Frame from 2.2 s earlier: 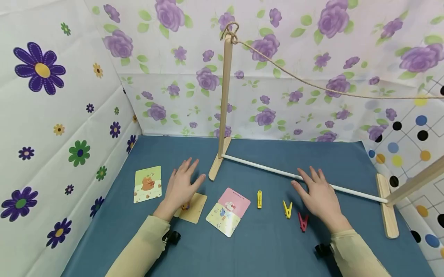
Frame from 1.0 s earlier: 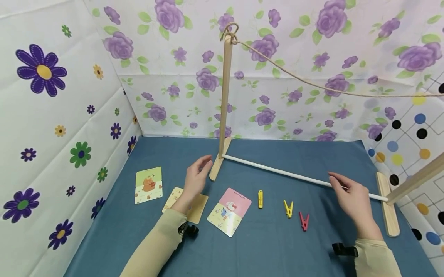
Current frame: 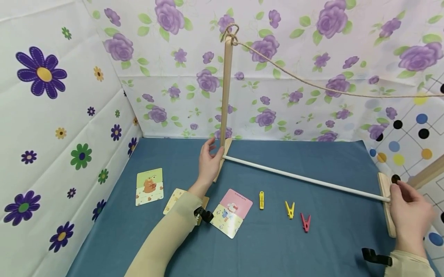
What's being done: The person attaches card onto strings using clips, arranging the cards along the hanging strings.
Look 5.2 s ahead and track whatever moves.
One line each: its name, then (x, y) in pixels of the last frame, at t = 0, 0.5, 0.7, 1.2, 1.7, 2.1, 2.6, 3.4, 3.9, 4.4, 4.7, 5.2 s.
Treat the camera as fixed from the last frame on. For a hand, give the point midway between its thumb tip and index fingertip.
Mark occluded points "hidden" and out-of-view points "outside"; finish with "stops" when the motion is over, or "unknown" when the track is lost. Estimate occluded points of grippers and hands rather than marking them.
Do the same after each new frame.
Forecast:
wooden rack with string and white crossbar: (300, 177) (300, 177) (300, 177) (301, 178) (301, 178) (298, 178) (286, 175) (269, 169) (262, 166) stops
left hand: (216, 142) (220, 138) (221, 138) (221, 136) (222, 138) (216, 140) (205, 142) (186, 145) (178, 146) stops
right hand: (392, 183) (407, 190) (411, 188) (404, 185) (403, 186) (398, 182) (381, 173) (352, 159) (341, 152) stops

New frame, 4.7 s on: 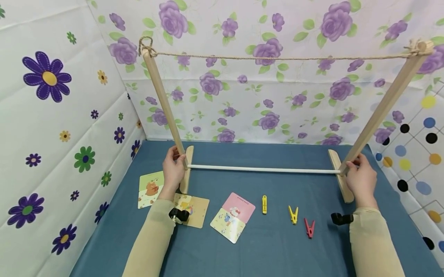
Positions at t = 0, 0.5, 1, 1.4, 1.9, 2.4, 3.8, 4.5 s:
left hand: (181, 149) (181, 149) (181, 149) (180, 152) (171, 166) (158, 178) (152, 181) (149, 186)
right hand: (347, 155) (346, 155) (346, 155) (348, 155) (347, 161) (331, 172) (264, 188) (258, 196)

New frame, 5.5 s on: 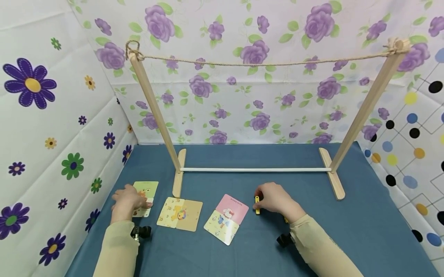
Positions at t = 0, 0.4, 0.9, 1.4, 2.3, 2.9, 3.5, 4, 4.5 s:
green bear card: (144, 197) (144, 196) (144, 195) (143, 195) (143, 194) (141, 185) (141, 179) stops
yellow clothespin: (257, 205) (257, 205) (257, 204) (258, 204) (258, 196) (257, 191) (261, 184) (262, 176) (263, 167)
left hand: (138, 193) (137, 193) (137, 192) (137, 190) (132, 185) (129, 182) (130, 178) stops
right hand: (251, 201) (251, 202) (253, 203) (252, 199) (252, 192) (252, 189) (256, 182) (258, 174) (260, 167)

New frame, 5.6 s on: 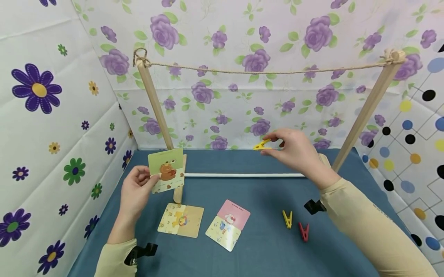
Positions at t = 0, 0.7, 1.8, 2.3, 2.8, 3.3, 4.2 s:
green bear card: (166, 170) (185, 158) (202, 137) (205, 126) (204, 116) (201, 111) (203, 106)
yellow clothespin: (262, 146) (262, 132) (252, 102) (245, 92) (239, 81) (230, 74) (228, 64)
left hand: (156, 172) (172, 159) (188, 138) (190, 127) (189, 118) (186, 113) (187, 108)
right hand: (259, 147) (259, 134) (251, 105) (245, 94) (237, 80) (231, 74) (229, 64)

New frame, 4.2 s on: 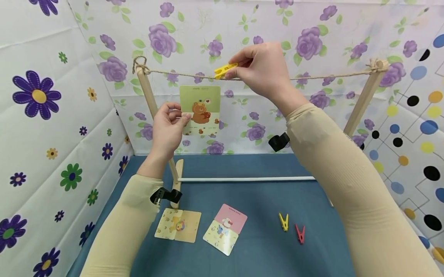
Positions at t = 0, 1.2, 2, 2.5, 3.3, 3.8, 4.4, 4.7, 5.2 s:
yellow clothespin: (225, 72) (217, 74) (215, 73) (215, 75) (213, 78) stops
right hand: (225, 71) (217, 73) (215, 71) (214, 73) (211, 77) (213, 78) (214, 79) (213, 80) (211, 82)

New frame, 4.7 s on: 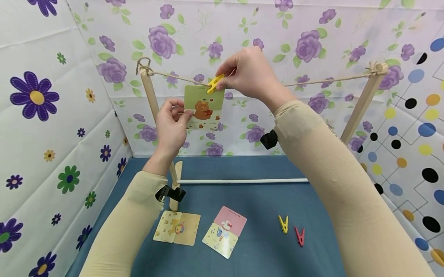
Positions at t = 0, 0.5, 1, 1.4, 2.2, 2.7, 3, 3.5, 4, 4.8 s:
green bear card: (204, 108) (202, 108) (202, 110) (217, 117) stops
left hand: (188, 110) (186, 109) (185, 107) (183, 106) (181, 108) (181, 113) (179, 118) (180, 134) (182, 166) (175, 198)
right hand: (214, 82) (212, 84) (212, 79) (220, 77) (227, 80) (231, 84) (236, 88) (252, 101) (260, 140) (271, 187)

